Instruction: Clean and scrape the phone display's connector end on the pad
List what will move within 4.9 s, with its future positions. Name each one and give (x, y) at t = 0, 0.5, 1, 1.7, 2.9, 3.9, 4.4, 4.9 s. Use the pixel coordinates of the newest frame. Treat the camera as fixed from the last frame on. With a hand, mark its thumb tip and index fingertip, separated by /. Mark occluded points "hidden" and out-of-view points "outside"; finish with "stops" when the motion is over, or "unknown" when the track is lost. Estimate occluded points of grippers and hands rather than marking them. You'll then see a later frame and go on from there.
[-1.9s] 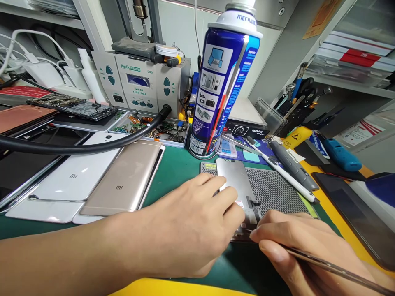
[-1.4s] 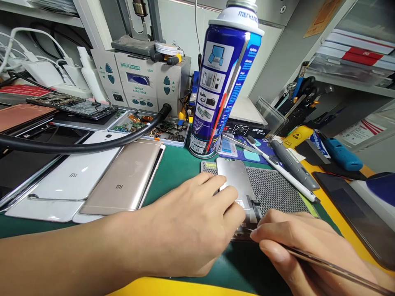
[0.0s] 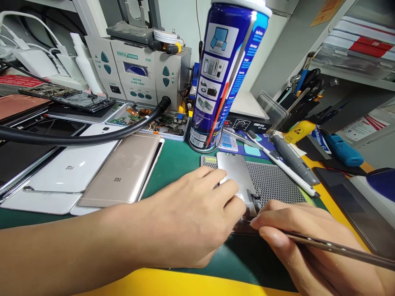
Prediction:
metal tweezers with perforated handle: (321, 244) (320, 245) (319, 247) (315, 245) (312, 248) (313, 243) (309, 230) (309, 230)

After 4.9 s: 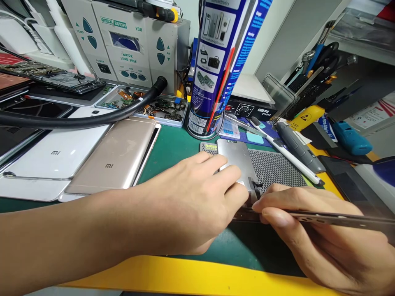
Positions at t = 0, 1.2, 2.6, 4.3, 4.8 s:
metal tweezers with perforated handle: (321, 218) (312, 222) (303, 190) (292, 184) (268, 186)
left hand: (220, 205)/(228, 202) (217, 202)/(226, 200) (234, 201)/(237, 193) unknown
right hand: (266, 211)/(261, 224) (272, 214)/(264, 228) (288, 191)/(265, 215) (267, 205)/(279, 204) (248, 201)/(269, 205)

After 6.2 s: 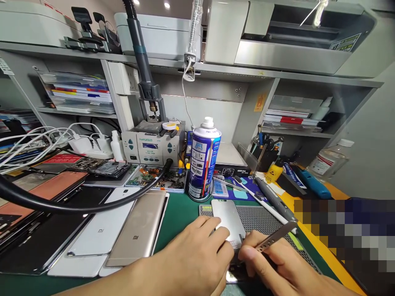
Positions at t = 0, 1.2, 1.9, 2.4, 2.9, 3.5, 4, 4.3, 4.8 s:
metal tweezers with perforated handle: (265, 244) (261, 246) (262, 248) (263, 249) (263, 250) stops
left hand: (225, 265)/(227, 256) (226, 256)/(232, 255) (231, 258)/(229, 253) (236, 253)/(229, 248) (237, 259)/(231, 253) (236, 260)/(231, 253) (231, 260)/(228, 254) stops
right hand: (245, 248)/(249, 274) (242, 254)/(243, 264) (244, 257)/(245, 265) (244, 256)/(243, 262) (243, 257)/(242, 264) (243, 255)/(242, 263) (244, 261)/(243, 264) stops

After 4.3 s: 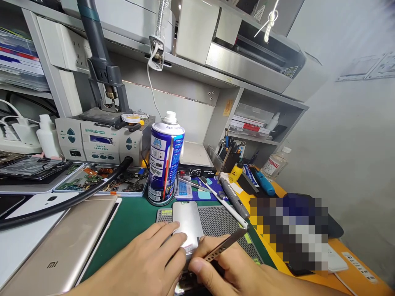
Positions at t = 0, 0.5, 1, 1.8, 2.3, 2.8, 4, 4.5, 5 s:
metal tweezers with perforated handle: (215, 252) (216, 253) (216, 254) (218, 259) (218, 259) (220, 265) (224, 272) stops
right hand: (195, 267)/(194, 271) (196, 266)/(195, 268) (196, 267)/(194, 271) (196, 269)/(196, 282) (195, 271)/(195, 280) (194, 273)/(196, 285) (194, 273)/(196, 289) (195, 274)/(199, 290) (193, 276)/(198, 291)

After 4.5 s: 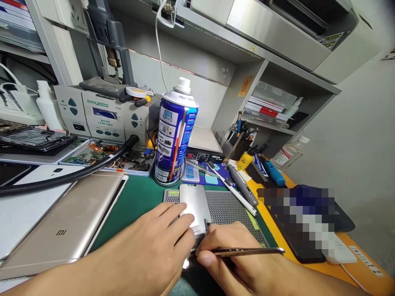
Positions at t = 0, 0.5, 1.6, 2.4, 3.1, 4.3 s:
left hand: (189, 252)/(194, 243) (187, 252)/(191, 245) (180, 259)/(184, 252) stops

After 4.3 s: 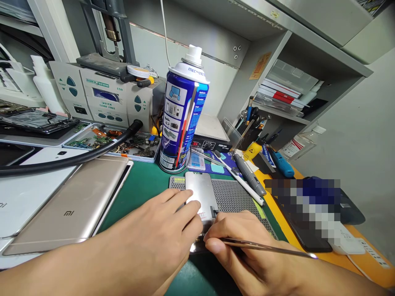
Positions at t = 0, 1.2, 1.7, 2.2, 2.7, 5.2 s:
metal tweezers with perforated handle: (249, 245) (250, 246) (250, 247) (254, 246) (248, 242) (215, 219)
right hand: (213, 243)/(213, 256) (214, 242)/(212, 256) (215, 244)/(214, 256) (213, 242)/(212, 255) (213, 239)/(211, 253) (192, 226)/(215, 242)

